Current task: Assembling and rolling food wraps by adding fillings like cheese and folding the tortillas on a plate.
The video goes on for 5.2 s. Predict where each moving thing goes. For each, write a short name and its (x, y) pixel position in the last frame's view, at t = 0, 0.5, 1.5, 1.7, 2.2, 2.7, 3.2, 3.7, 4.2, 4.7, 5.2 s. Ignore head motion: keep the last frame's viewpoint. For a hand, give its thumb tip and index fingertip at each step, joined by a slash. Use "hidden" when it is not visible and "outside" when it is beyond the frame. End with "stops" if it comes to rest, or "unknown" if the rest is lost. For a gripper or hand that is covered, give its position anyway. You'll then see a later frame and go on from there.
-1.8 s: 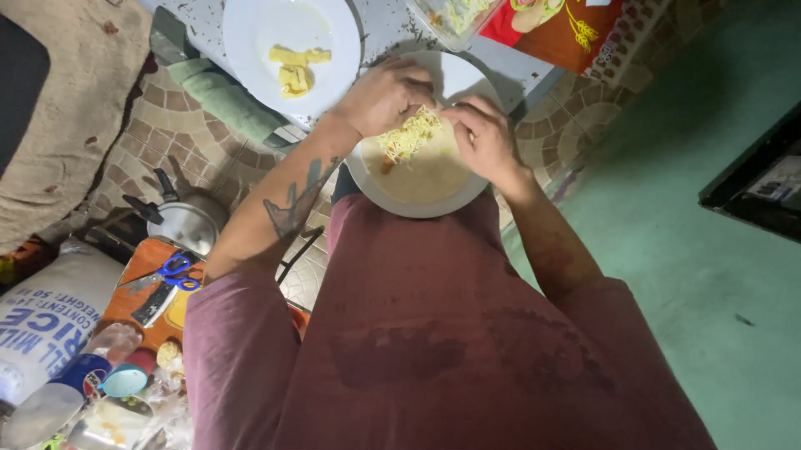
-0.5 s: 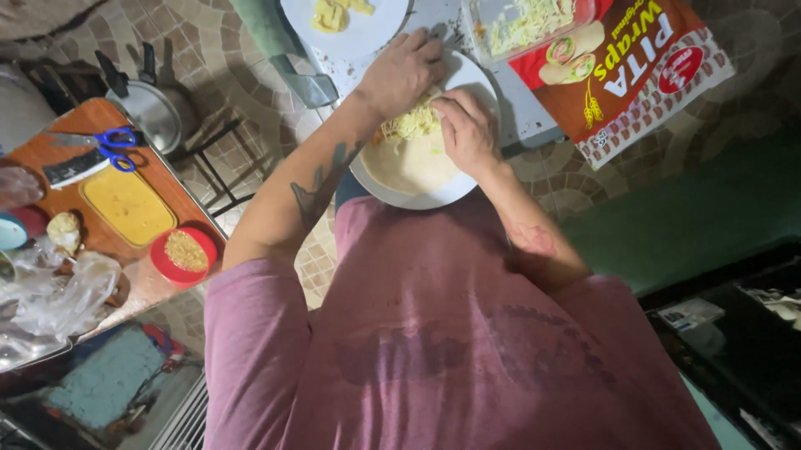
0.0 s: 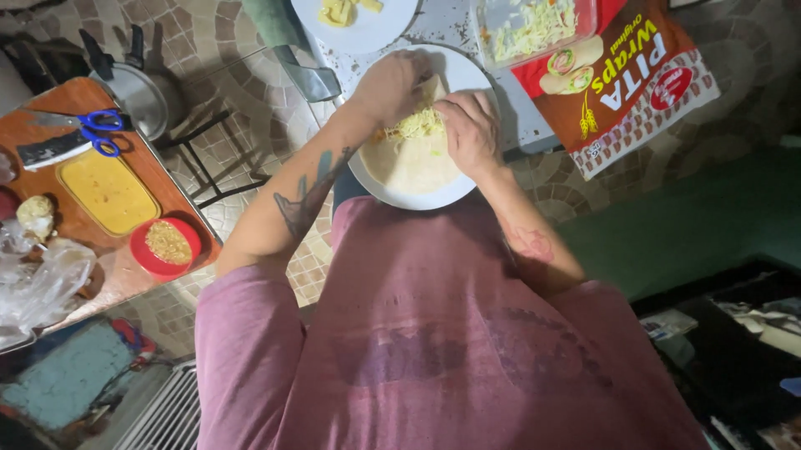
filled tortilla wrap: (417, 140) (422, 147) (426, 145) (431, 142) (425, 145) (428, 144) (427, 144) (431, 148) (432, 154) stops
left hand: (422, 88)/(420, 87) (431, 105)/(435, 100) (424, 134)/(416, 139) (427, 134)/(421, 135) (424, 115)/(418, 101) (434, 124)/(430, 103) (436, 126)/(436, 100) (440, 137)/(429, 118) (441, 143)/(435, 117) (444, 145)/(434, 136) (443, 143)/(435, 139)
right hand: (448, 112)/(436, 105) (450, 111)/(440, 109) (450, 122)/(446, 123) (446, 118)/(429, 99) (441, 124)/(432, 105) (467, 138)/(464, 128) (457, 144)/(446, 135) (467, 156)/(450, 141) (455, 133)/(446, 107) (449, 138)/(444, 125) (451, 169)/(450, 157)

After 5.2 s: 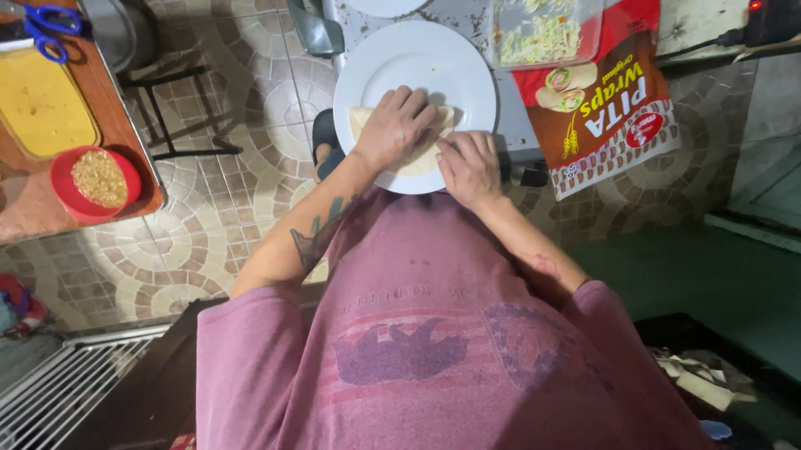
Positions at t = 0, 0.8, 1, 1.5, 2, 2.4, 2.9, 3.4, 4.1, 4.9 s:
left hand: (434, 127)/(427, 120) (438, 133)/(431, 122) (438, 137)/(437, 117) (435, 150)/(439, 132) (424, 149)/(425, 121) (421, 151)/(422, 132) (409, 159)/(411, 126) (401, 164)/(395, 118) (394, 160)/(393, 122) (396, 154)/(400, 121)
right hand: (437, 154)/(438, 143) (430, 175)/(429, 152) (424, 183)/(429, 152) (469, 156)/(458, 145) (445, 138)/(440, 127) (442, 143)/(438, 119) (426, 151)/(424, 121) (426, 147)/(420, 119) stops

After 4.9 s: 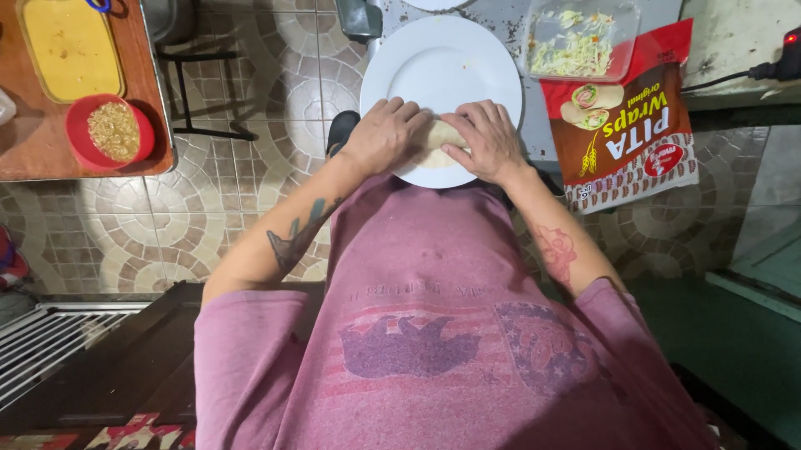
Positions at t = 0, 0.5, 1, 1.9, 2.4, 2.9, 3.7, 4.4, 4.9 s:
filled tortilla wrap: (433, 135) (435, 139) (438, 143) (443, 146) (444, 145) (444, 139) (418, 126) (392, 85) (358, 77)
left hand: (415, 151)/(423, 118) (421, 140)/(425, 129) (424, 154)/(428, 146) (430, 167)/(434, 158) (433, 160)/(426, 156) (438, 155)/(445, 126) (428, 103)/(416, 121) (415, 113)/(415, 63) (429, 82)/(390, 61)
right hand: (443, 146)/(442, 117) (442, 147)/(440, 122) (444, 157)/(443, 130) (446, 150)/(447, 137) (438, 178)/(445, 131) (445, 148)/(446, 125) (431, 135)/(435, 107) (409, 122)/(444, 87) (454, 101)/(464, 62)

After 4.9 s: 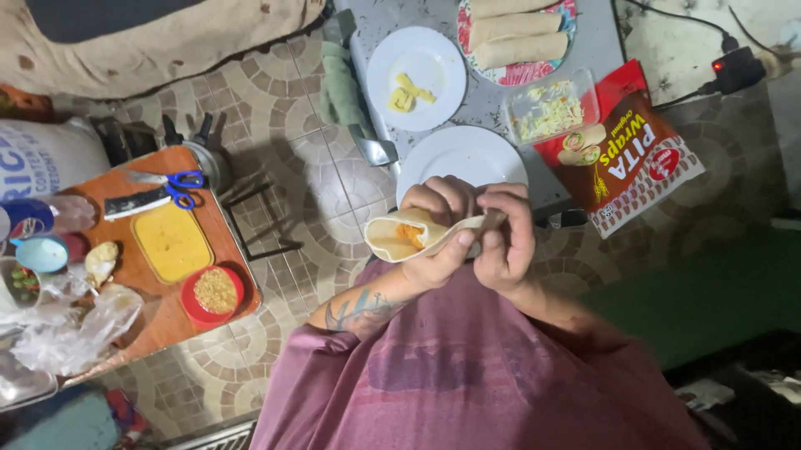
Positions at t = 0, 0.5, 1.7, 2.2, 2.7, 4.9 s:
filled tortilla wrap: (423, 236) (424, 218) (434, 176) (437, 175) (431, 181) hidden
filled tortilla wrap: (511, 5) (511, 5) hidden hidden (494, 3) (585, 156)
left hand: (473, 234)/(442, 225) (477, 216)/(464, 184) (445, 182)/(404, 150) (443, 179)/(416, 165) (435, 183)/(409, 164) unknown
right hand: (488, 227)/(482, 196) (494, 189)/(487, 184) (445, 196)/(450, 180) (461, 197)/(461, 170) (510, 3)/outside (585, 153)/(578, 132)

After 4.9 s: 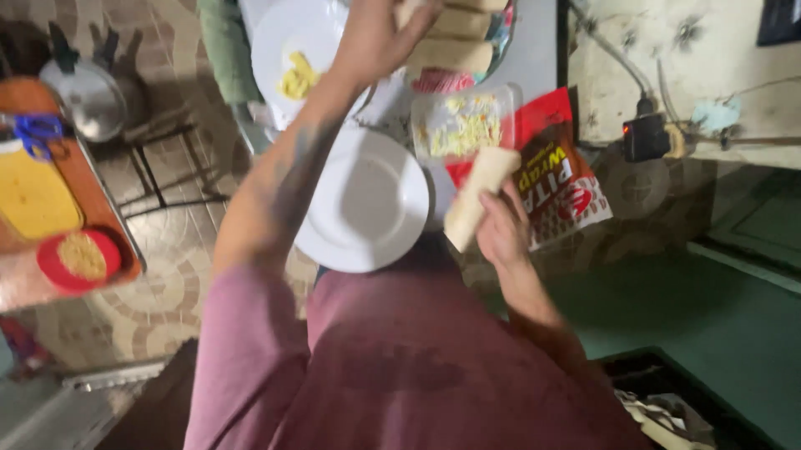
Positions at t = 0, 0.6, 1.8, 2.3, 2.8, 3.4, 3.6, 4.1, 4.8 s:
filled tortilla wrap: (481, 198) (348, 182) (350, 190) (353, 192) (351, 190) (349, 190) (350, 191) stops
right hand: (484, 192)/(486, 163) (369, 178)/(367, 159) (383, 197)/(385, 170) (399, 192)/(399, 179) (388, 188)/(390, 181) (397, 184)/(399, 182) (402, 183)/(403, 181) (425, 182)/(424, 175) outside

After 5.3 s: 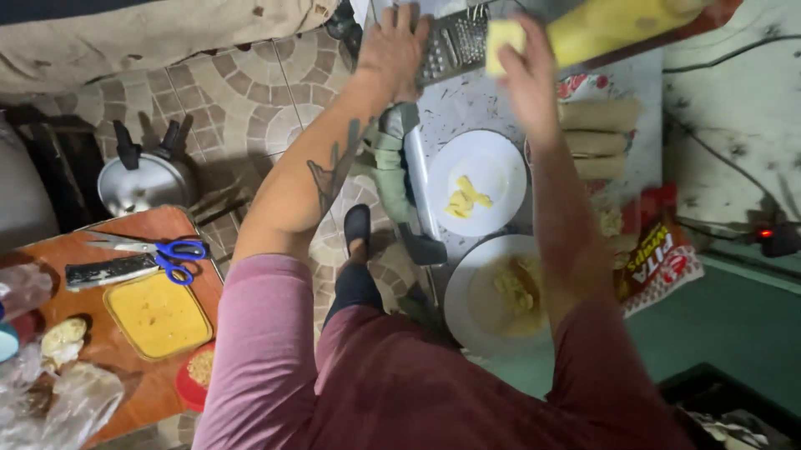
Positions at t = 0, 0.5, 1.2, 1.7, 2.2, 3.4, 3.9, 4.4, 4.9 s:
flat metal grater: (458, 44) (463, 61) (519, 356) (556, 336) (549, 334) (548, 322) (546, 328) (542, 332) (549, 338)
block of cheese: (504, 45) (598, 260) (567, 311) (572, 294) (565, 276) (558, 281) (556, 279) (558, 306) (566, 295)
left hand: (416, 88)/(424, 9) (434, 105)/(428, 42) (542, 409)/(524, 356) (575, 408)/(539, 345) (572, 400)/(536, 340) (572, 383)/(538, 329) (572, 386)/(534, 328) (572, 391)/(535, 333) (579, 399)/(542, 337)
right hand: (502, 51)/(507, 20) (626, 251)/(597, 240) (596, 308)/(585, 283) (580, 293)/(571, 274) (574, 279)/(567, 261) (562, 280)/(552, 265) (559, 279)/(549, 263) (560, 304)/(549, 288) (570, 296)/(563, 278)

